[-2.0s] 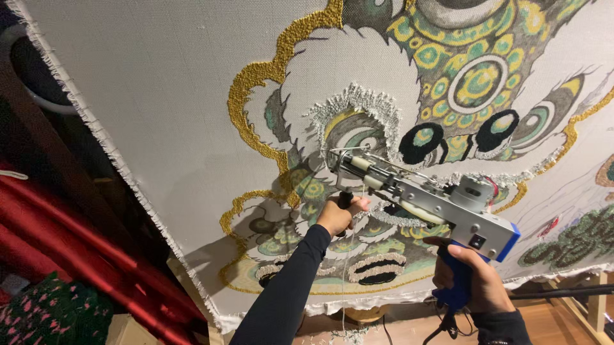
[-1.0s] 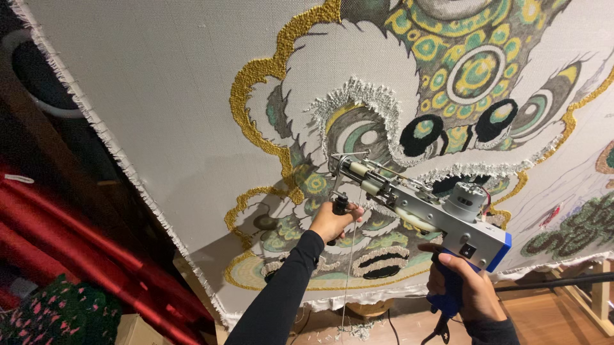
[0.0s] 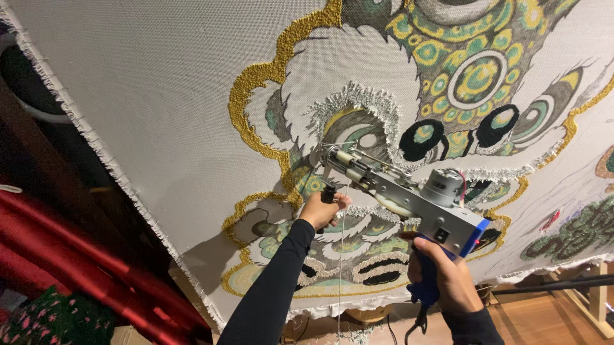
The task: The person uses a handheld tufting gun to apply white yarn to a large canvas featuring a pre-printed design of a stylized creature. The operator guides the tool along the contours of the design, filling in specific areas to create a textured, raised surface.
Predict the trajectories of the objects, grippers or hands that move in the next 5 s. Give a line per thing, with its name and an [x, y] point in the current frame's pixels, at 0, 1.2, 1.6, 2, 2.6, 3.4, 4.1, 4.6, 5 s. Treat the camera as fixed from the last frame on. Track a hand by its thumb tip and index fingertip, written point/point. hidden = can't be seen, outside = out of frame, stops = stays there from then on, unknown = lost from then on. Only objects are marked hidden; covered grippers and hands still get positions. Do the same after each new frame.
silver and blue tufting gun: [414, 203] [387, 190] [389, 189] [398, 188] [453, 199] [431, 200] [388, 188] [391, 186] [393, 183]
white yarn strand: [341, 259] [336, 229] [335, 229] [339, 231] [370, 254] [358, 255] [353, 234] [336, 230] [338, 228]
left hand: [349, 200]/[346, 199] [333, 169]/[329, 182] [332, 169]/[327, 180] [338, 171]/[332, 177] [373, 191]/[374, 192] [363, 194]/[361, 193] [341, 173]/[340, 181] [334, 167]/[333, 172] [335, 163]/[332, 171]
right hand: [421, 243]/[417, 256] [384, 227]/[386, 232] [384, 224]/[389, 233] [400, 226]/[397, 231] [476, 246]/[451, 247] [444, 239]/[440, 256] [388, 228]/[390, 217] [386, 222]/[388, 232] [387, 222]/[389, 230]

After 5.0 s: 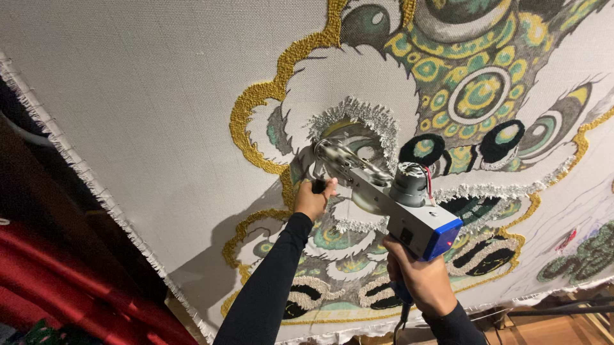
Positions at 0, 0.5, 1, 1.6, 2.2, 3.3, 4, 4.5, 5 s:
silver and blue tufting gun: [394, 203] [406, 201] [465, 215] [451, 230] [449, 247] [472, 276] [458, 261] [464, 277] [493, 264]
white yarn strand: [338, 249] [352, 251] [376, 271] [375, 284] [375, 292] [381, 312] [370, 315] [375, 328] [403, 331]
left hand: [336, 182]/[333, 189] [346, 185]/[342, 182] [381, 202]/[382, 203] [373, 218]/[370, 217] [367, 235]/[354, 246] [384, 260]/[382, 258] [376, 258]/[379, 264] [382, 269]/[384, 268] [405, 265]/[412, 270]
right hand: [388, 245]/[390, 254] [410, 243]/[407, 250] [492, 264]/[451, 255] [468, 279]/[436, 272] [470, 289]/[435, 288] [504, 311]/[475, 321] [497, 289]/[477, 311] [504, 303]/[469, 321] [533, 308]/[482, 297]

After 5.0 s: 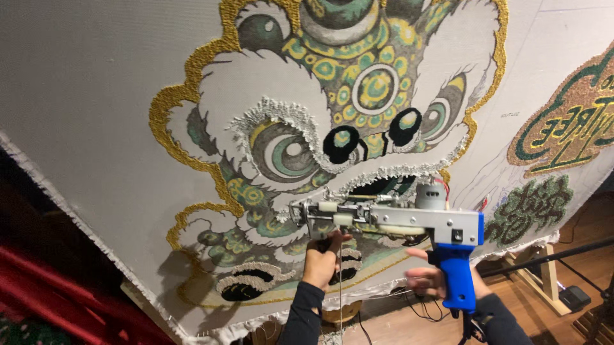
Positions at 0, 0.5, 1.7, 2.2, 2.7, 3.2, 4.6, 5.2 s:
silver and blue tufting gun: [408, 220] [427, 155] [328, 221] [406, 217] [461, 200] [506, 199] [533, 193] [525, 191]
white yarn strand: [341, 287] [364, 227] hidden [502, 226] [433, 280] [438, 261] [444, 238] [448, 241]
left hand: [339, 232]/[347, 236] [345, 176]/[353, 176] [291, 253]/[293, 254] [356, 240]/[360, 242] [405, 218]/[404, 219] [433, 209]/[437, 209] [462, 189]/[450, 183] [458, 188]/[449, 188]
right hand: [442, 253]/[409, 253] [380, 263]/[393, 262] unknown

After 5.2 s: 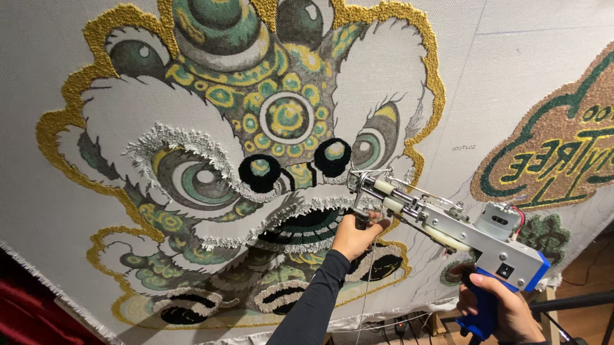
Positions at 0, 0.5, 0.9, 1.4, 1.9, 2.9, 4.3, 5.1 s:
silver and blue tufting gun: [460, 235] [463, 236] [467, 237] [466, 224] [455, 215] [446, 207] [407, 187] [404, 181]
white yarn strand: [367, 283] [365, 279] [369, 278] [369, 269] [359, 264] [354, 256] [348, 237] [345, 230]
left hand: [385, 224]/[379, 222] [387, 225]/[380, 226] [390, 226]/[383, 229] [384, 212]/[383, 214] [376, 206]/[375, 209] [371, 204]/[368, 207] [353, 169]/[340, 179] [350, 164]/[336, 174]
right hand: [476, 278]/[471, 284] [477, 282]/[474, 286] [480, 284]/[463, 280] [477, 269]/[464, 272] [464, 255]/[443, 251] [449, 243]/[431, 242] [400, 225]/[403, 227] [393, 215]/[389, 218]

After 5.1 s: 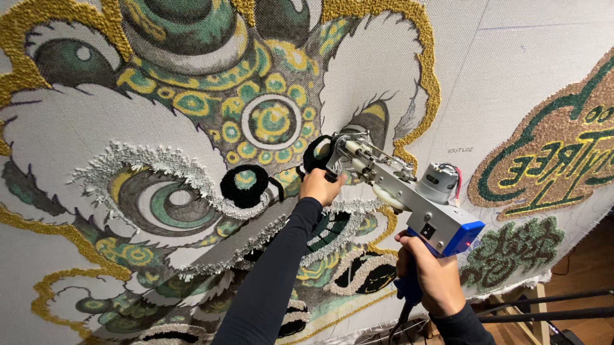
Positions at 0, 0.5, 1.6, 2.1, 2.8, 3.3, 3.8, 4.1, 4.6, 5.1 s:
silver and blue tufting gun: [411, 196] [413, 191] [486, 210] [469, 215] [424, 197] [427, 193] [430, 184] [439, 179] [489, 195] [481, 206]
white yarn strand: [347, 254] [346, 252] [375, 272] [367, 282] [353, 266] [351, 258] [355, 253] [360, 253] [377, 270] [378, 279]
left hand: [346, 177]/[330, 187] [349, 167]/[337, 180] [391, 203]/[391, 206] [385, 210]/[380, 216] [356, 186]/[348, 193] [356, 176]/[343, 186] [360, 167]/[345, 178] [371, 171]/[362, 170] [392, 194]/[394, 194] [394, 205]/[390, 210]
right hand: [406, 239]/[401, 242] [409, 233]/[408, 236] [505, 267]/[473, 253] [486, 266]/[457, 255] [425, 239]/[417, 243] [424, 235]/[413, 236] [429, 227]/[420, 231] [447, 227]/[431, 222] [513, 249]/[478, 239] [503, 261]/[477, 253]

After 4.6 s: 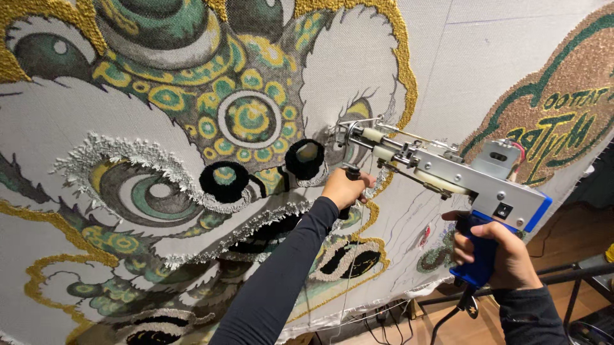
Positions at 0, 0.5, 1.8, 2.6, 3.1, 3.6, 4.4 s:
silver and blue tufting gun: [459, 180] [452, 190] [400, 181] [402, 175] [405, 172] [408, 167] [413, 157]
white yarn strand: [355, 254] [356, 262] [341, 248] [337, 237] [336, 235] [337, 232] [339, 224]
left hand: [371, 182]/[373, 182] [372, 192]/[369, 197] [334, 168]/[324, 180] [340, 160]/[329, 174] [336, 159]/[323, 173] [338, 155]/[325, 168] [345, 142]/[334, 156]
right hand: [478, 229]/[448, 222] [470, 241]/[447, 235] [396, 218]/[386, 221] [399, 213]/[390, 215] [400, 212]/[388, 213] [404, 208]/[390, 209] [411, 199]/[404, 201]

